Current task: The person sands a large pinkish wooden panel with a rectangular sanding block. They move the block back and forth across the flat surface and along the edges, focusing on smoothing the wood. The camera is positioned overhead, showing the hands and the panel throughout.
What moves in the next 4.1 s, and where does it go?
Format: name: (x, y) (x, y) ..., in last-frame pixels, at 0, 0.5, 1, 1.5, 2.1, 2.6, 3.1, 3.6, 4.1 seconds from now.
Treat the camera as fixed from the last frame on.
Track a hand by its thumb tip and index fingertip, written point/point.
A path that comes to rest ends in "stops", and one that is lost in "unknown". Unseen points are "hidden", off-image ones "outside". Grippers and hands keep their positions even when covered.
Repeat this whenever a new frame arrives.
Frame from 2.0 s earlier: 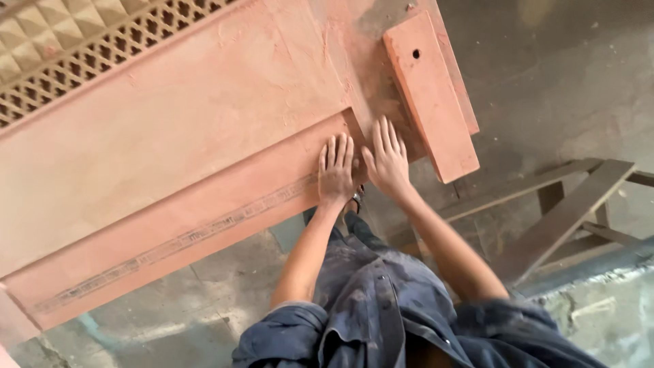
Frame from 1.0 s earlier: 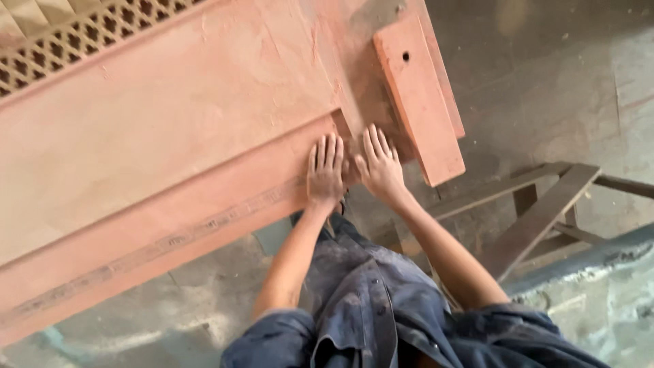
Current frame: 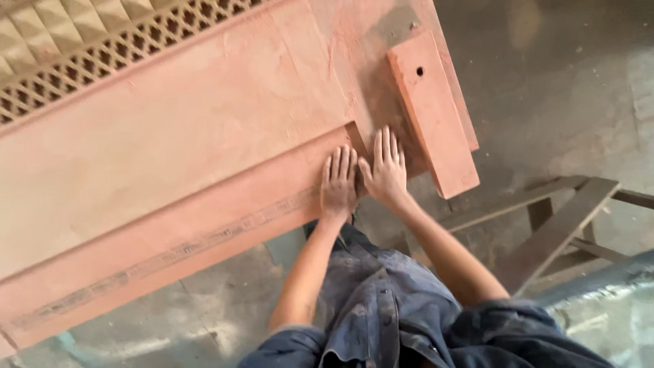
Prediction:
small piece of sandpaper: (387, 148) (392, 145) (387, 128) (380, 110) (357, 64) (369, 39) hidden hidden hidden
right hand: (362, 157)/(384, 127) (363, 150)/(384, 120) (363, 137)/(381, 110) (355, 118)/(374, 88) (333, 85)/(349, 51) (341, 56)/(362, 23) (345, 44)/(355, 20) (339, 44)/(357, 7) (333, 20)/(356, 4)

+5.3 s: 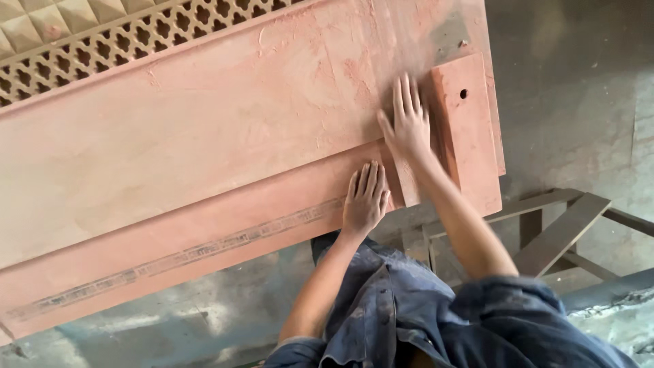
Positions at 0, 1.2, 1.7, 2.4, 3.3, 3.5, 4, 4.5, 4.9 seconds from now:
small piece of sandpaper: (408, 96) hidden (407, 30) (400, 138) (418, 163) (413, 162) (387, 164) (393, 151) (394, 148)
left hand: (389, 191)/(381, 167) (390, 191)/(383, 166) (392, 192)/(384, 167) (389, 189)/(382, 166) (427, 179)/(429, 153) (421, 172)/(423, 148) (398, 173)/(398, 148) (403, 159)/(399, 134) (398, 162)/(397, 136)
right hand: (379, 110)/(400, 76) (385, 33)/(395, 15) (371, 55)/(384, 24) (384, 163)/(403, 137) (474, 163)/(486, 151) (473, 158)/(481, 145) (443, 146)/(453, 132) (446, 146)/(457, 131) (450, 160)/(462, 144)

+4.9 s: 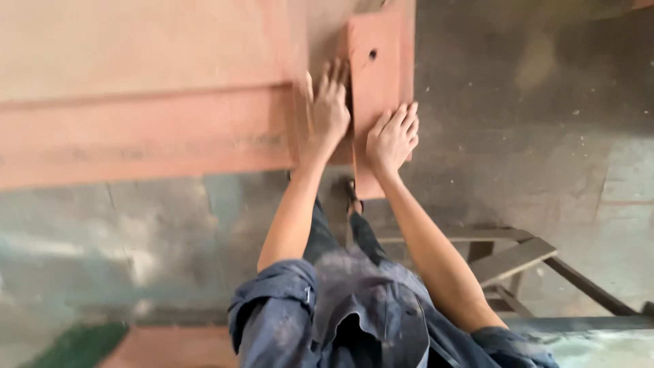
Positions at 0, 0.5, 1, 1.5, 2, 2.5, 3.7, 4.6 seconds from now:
small piece of sandpaper: (331, 82) (337, 119) (335, 121) (339, 128) (346, 130) (342, 103) (350, 101) (356, 76)
left hand: (332, 99)/(337, 70) (344, 122)/(348, 95) (347, 124)/(350, 98) (351, 128)/(353, 100) (355, 132)/(362, 101) (354, 102)/(364, 71) (365, 111)/(371, 83) (382, 92)/(382, 61)
right hand: (382, 112)/(399, 104) (375, 102)/(387, 77) (377, 92)/(390, 67) (384, 81)/(399, 56) (392, 80)/(407, 55) (391, 82)/(408, 56) (406, 81)/(427, 52) (398, 99)/(411, 71)

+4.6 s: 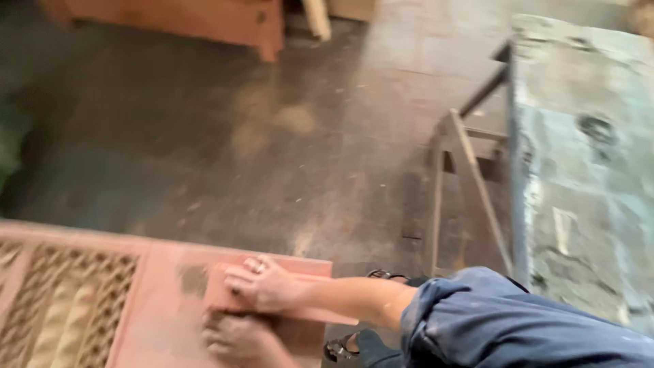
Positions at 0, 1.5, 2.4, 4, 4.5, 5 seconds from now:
small piece of sandpaper: (221, 333) (177, 332) (270, 343) (247, 341) (264, 349) (260, 365)
left hand: (245, 307)/(218, 302) (201, 328)/(177, 318) (271, 335)/(246, 326) (279, 336)/(250, 331) (277, 342)/(248, 331) (279, 354)/(256, 356)
right hand: (253, 300)/(232, 284) (223, 296)/(206, 282) (225, 294)/(207, 281) unknown

